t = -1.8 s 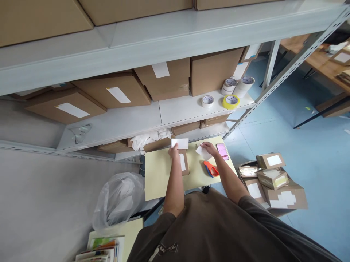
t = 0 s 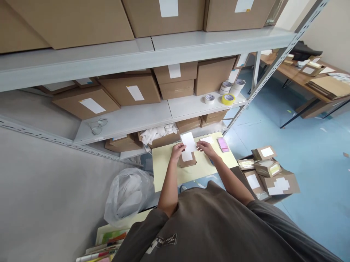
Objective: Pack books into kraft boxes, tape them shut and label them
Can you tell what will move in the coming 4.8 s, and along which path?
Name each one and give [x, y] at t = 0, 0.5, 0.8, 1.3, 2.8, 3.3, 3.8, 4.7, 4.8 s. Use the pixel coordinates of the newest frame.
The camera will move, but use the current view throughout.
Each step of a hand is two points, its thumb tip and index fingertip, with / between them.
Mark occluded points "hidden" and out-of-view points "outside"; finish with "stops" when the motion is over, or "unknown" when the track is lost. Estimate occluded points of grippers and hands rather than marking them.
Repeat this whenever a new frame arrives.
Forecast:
white adhesive label: [188, 142] [188, 139] [190, 139] [190, 139] [190, 147] [141, 156] [133, 162] [187, 154] [188, 154]
white label backing paper: hidden hidden hidden hidden hidden [163, 143] [146, 140] hidden hidden
left hand: [188, 146]/[186, 146] [187, 143]/[186, 144] [189, 143]/[187, 144] [189, 142]/[187, 142] [187, 146]/[186, 150] [140, 158]/[143, 161] [135, 167]/[139, 169] [185, 157]/[185, 161] [186, 157]/[187, 160]
right hand: [197, 145]/[196, 144] [199, 146]/[198, 148] [200, 146]/[200, 148] [200, 145]/[200, 148] [192, 149]/[194, 150] [163, 144]/[165, 143] [148, 137]/[150, 138] [188, 156]/[189, 158] [190, 156]/[191, 155]

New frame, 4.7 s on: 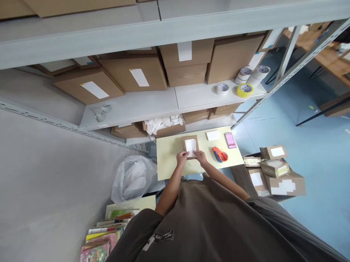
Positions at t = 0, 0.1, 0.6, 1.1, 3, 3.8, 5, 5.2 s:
small sealed kraft box: [190, 146] [190, 146] [190, 146] [191, 147] [249, 150] [270, 193] stops
left hand: [189, 151]/[189, 155] [190, 151]/[190, 154] [192, 153]/[192, 155] [193, 153]/[189, 151] [247, 162]/[246, 152] [282, 183]/[280, 182] [195, 153]/[194, 146] [201, 156]/[200, 149]
right hand: [193, 151]/[193, 152] [194, 151]/[195, 150] [197, 153]/[199, 148] [198, 153]/[200, 148] [253, 168]/[255, 166] [321, 204]/[320, 202] [217, 151]/[217, 144] [220, 155]/[220, 149]

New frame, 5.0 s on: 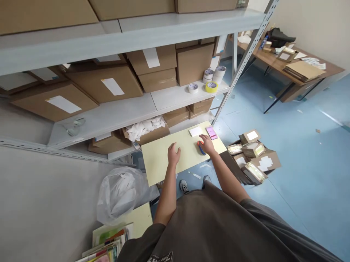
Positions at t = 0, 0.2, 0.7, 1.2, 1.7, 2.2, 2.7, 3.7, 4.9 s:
orange and blue tape dispenser: [201, 147] [202, 147] [203, 148] [203, 142] [193, 137] [188, 129] [181, 101] [176, 95] [176, 95]
left hand: [180, 148]/[177, 142] [186, 150]/[184, 144] [195, 161]/[195, 155] [193, 148]/[193, 144] [185, 135]/[185, 135] [168, 123]/[171, 123] [170, 120]/[156, 111] [173, 141]/[171, 136] outside
right hand: [199, 141]/[198, 135] [203, 145]/[202, 141] [202, 151]/[203, 149] [205, 146]/[204, 142] [193, 145]/[195, 141] [188, 134]/[189, 131] [183, 106]/[182, 101] [183, 124]/[179, 121] [122, 256]/outside

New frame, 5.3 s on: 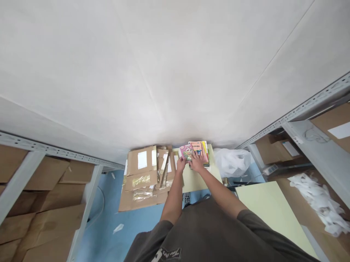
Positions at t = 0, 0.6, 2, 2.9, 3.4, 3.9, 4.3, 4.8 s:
small pink book: [187, 153] [210, 153] outside outside [324, 239] [278, 219] [274, 210] [267, 183]
left hand: [188, 155]/[187, 156] [206, 158]/[205, 153] outside outside [314, 231]/[318, 225] [276, 216]/[272, 206] [264, 210]/[268, 206] [261, 182]/[264, 181]
right hand: [191, 161]/[190, 154] [216, 160]/[216, 153] outside outside [335, 257]/[335, 257] [294, 244]/[289, 241] [283, 218]/[278, 215] [276, 190]/[273, 190]

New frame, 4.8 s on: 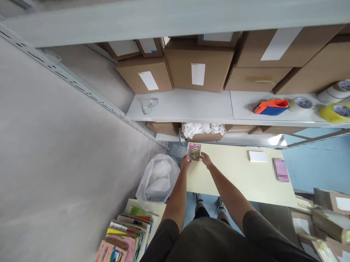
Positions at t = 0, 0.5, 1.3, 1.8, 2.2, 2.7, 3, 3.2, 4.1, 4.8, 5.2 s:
orange and blue tape dispenser: [271, 107] [271, 107] [270, 105] [274, 109] [281, 153] [264, 179] [266, 180] [271, 183] [276, 187] stops
left hand: [191, 160]/[191, 155] [206, 160]/[207, 154] [255, 146]/[252, 139] [247, 148]/[245, 142] [238, 154]/[240, 149] [244, 173]/[243, 168] [249, 181]/[248, 175] [257, 181]/[255, 174] outside/[190, 254] outside outside
right hand: [198, 155]/[198, 152] [231, 161]/[230, 159] [278, 105]/[279, 100] [281, 118]/[275, 114] [288, 163]/[283, 159] [270, 188]/[265, 185] [274, 188]/[268, 183] [278, 189]/[274, 183] [209, 243]/[199, 228] outside outside

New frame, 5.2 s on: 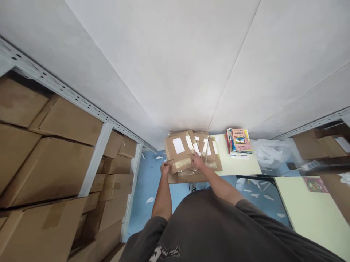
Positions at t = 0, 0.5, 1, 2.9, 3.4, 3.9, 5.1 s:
foldable kraft box with old tape: [181, 151] [188, 149] [254, 150] outside outside outside outside
left hand: [174, 161]/[171, 161] [174, 158]/[171, 156] [211, 154]/[212, 141] [324, 207]/[323, 196] outside unknown
right hand: [192, 162]/[190, 156] [199, 153]/[198, 146] [253, 165]/[252, 150] [328, 237]/[333, 233] outside outside outside

